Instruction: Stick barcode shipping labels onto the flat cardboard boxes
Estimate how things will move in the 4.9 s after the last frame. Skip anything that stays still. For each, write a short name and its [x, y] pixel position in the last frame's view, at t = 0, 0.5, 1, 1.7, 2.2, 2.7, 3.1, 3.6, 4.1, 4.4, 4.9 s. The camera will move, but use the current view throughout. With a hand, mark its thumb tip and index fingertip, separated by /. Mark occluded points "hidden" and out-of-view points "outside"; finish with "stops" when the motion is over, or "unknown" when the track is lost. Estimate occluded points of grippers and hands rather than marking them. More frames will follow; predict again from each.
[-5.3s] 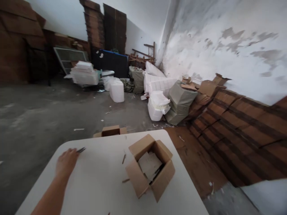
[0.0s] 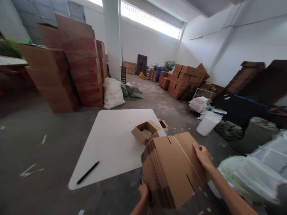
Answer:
small dark thread snips: hidden [148, 160] [166, 161] [196, 161] [184, 164] [179, 165] [180, 165] [184, 175] [206, 148] [189, 139] [189, 139]
bundle of flat cardboard boxes: [173, 170] [168, 146] [175, 135] [181, 140] [179, 142] [179, 142] [178, 142] [177, 140] [165, 139] [159, 145] [158, 147]
right hand: [194, 145]/[199, 148] [182, 130]/[186, 130] [192, 134]/[192, 132] [198, 162]/[189, 162] [183, 164]/[179, 165] [180, 165]/[177, 166] [179, 163]/[176, 164] [186, 170]/[180, 173] [200, 145]/[201, 145] [184, 136]/[187, 140] [183, 138]/[188, 142]

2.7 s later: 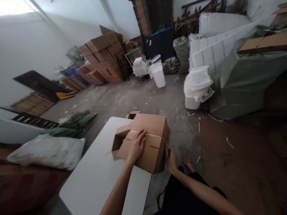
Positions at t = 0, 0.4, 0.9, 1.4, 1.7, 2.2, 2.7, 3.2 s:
small dark thread snips: [167, 149] [168, 147] [175, 154] [165, 121] [152, 122] stops
bundle of flat cardboard boxes: [147, 142] [147, 143] [144, 144] [134, 160] [138, 166] [140, 167] [119, 196] [141, 168]
left hand: [144, 138]/[146, 132] [144, 138]/[146, 132] [141, 140]/[141, 132] [127, 184]/[125, 179] [137, 192]/[133, 182] [137, 193]/[131, 181] [141, 192]/[134, 180] [139, 196]/[134, 182]
right hand: [167, 150]/[166, 151] [166, 148]/[165, 149] [172, 150]/[173, 154] [160, 124]/[162, 120] [147, 126]/[154, 123] [149, 127]/[156, 122] unknown

